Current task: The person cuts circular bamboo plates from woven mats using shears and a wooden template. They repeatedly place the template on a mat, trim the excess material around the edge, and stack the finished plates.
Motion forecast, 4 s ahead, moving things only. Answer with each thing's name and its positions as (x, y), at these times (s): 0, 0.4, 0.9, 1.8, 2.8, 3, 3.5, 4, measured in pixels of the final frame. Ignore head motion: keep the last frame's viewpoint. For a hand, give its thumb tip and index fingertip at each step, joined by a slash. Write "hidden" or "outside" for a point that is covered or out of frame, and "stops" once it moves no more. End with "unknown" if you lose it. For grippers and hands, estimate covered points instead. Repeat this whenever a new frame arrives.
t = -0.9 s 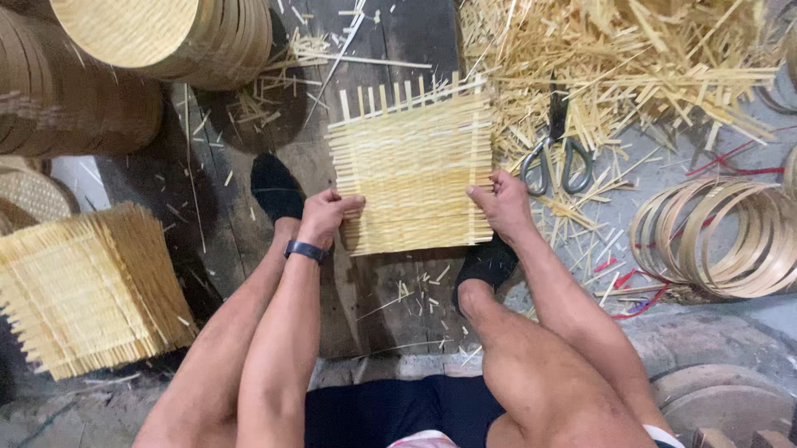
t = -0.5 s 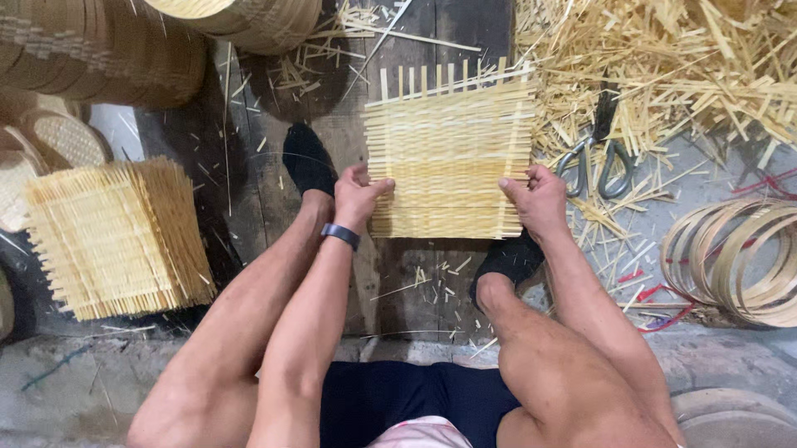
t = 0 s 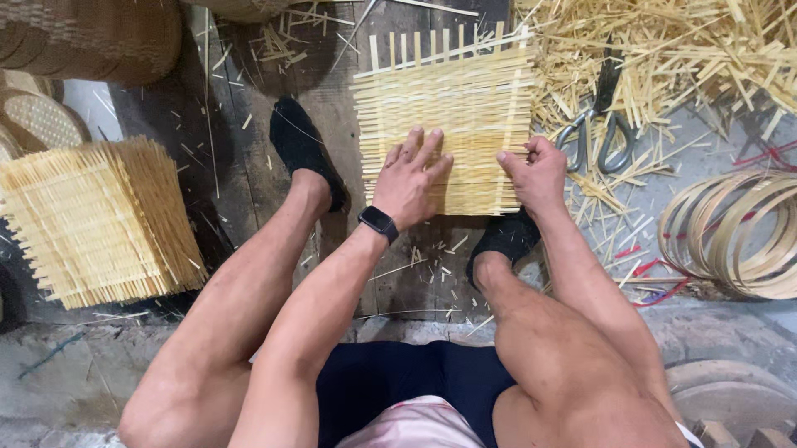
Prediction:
thin bamboo ring template: hidden hidden outside (525, 104) (450, 151) (454, 150) (463, 144) (465, 150)
left hand: (426, 202)/(448, 157) (444, 200)/(463, 156) (450, 189)/(468, 152) (390, 84)/(407, 62) (338, 91)/(351, 134) (340, 97)/(348, 136) (389, 136)/(386, 132) (400, 151)/(395, 147)
right hand: (500, 155)/(513, 152) (659, 158)/(677, 151) (772, 235)/(786, 233) (694, 19)/(647, 44) (598, 96)/(574, 155) (600, 89)/(586, 144) (538, 124)/(539, 111) (531, 131)/(538, 122)

